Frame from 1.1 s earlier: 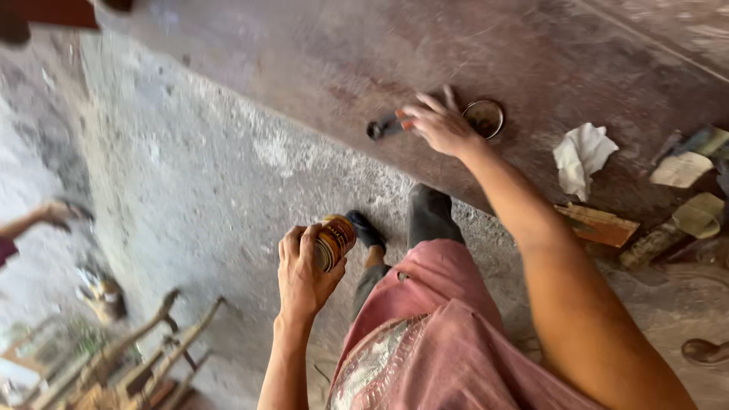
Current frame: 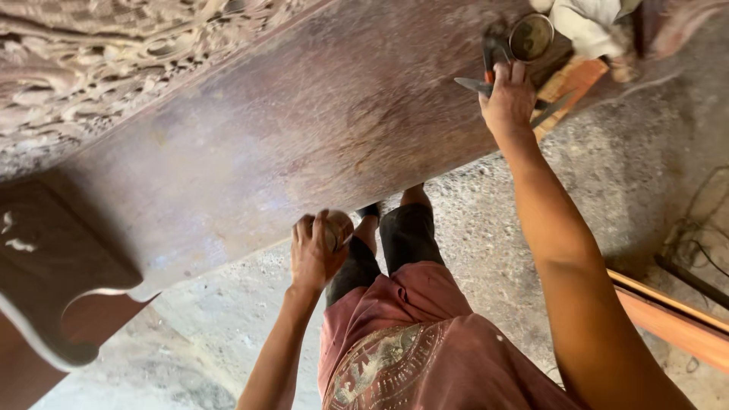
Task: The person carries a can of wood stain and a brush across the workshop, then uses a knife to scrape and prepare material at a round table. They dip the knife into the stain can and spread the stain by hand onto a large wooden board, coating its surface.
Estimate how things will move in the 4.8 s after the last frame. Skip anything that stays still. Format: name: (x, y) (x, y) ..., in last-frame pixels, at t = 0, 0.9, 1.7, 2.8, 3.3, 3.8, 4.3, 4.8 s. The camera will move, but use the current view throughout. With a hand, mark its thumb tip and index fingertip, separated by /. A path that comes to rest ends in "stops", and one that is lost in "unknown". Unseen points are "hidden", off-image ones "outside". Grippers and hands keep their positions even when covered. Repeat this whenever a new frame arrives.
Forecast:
small wood stain can: (335, 231) (396, 136) (404, 133) stops
silver knife blade: (474, 85) (402, 120) (412, 123) stops
flat metal scraper: hidden hidden hidden outside (502, 82) (518, 118) (511, 120) (528, 208)
small orange wooden board: (568, 91) (568, 91) (568, 91) (544, 98) (543, 89) (543, 79) (563, 83) (575, 79)
dark narrow metal blade: (551, 109) (551, 109) (551, 109) (549, 113) (551, 102) (551, 103) (576, 127) (611, 158)
left hand: (348, 243)/(326, 209) (349, 230)/(338, 210) (481, 66)/(476, 42) outside (495, 84)/(483, 84) (507, 147)/(520, 136) (507, 137)/(516, 125) (513, 192)/(508, 187)
right hand: (477, 86)/(491, 65) (402, 133)/(410, 113) (521, 118)/(567, 121) (528, 134)/(579, 104) (532, 135)/(559, 103) (541, 129)/(554, 116) (566, 111)/(575, 97) (546, 218)/(575, 194)

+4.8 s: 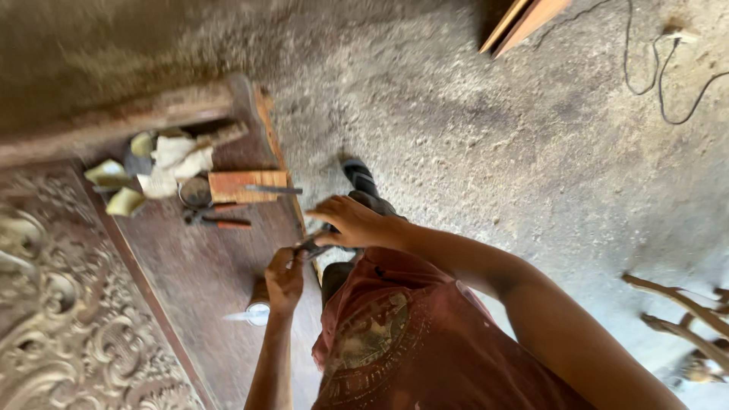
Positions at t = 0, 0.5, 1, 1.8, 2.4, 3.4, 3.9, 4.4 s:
flat metal scraper: (313, 245) (383, 89) outside outside outside outside outside outside
left hand: (301, 252)/(299, 251) (355, 95)/(349, 94) outside outside outside outside outside outside
right hand: (316, 243)/(304, 212) (402, 99)/(405, 91) outside outside outside outside outside outside

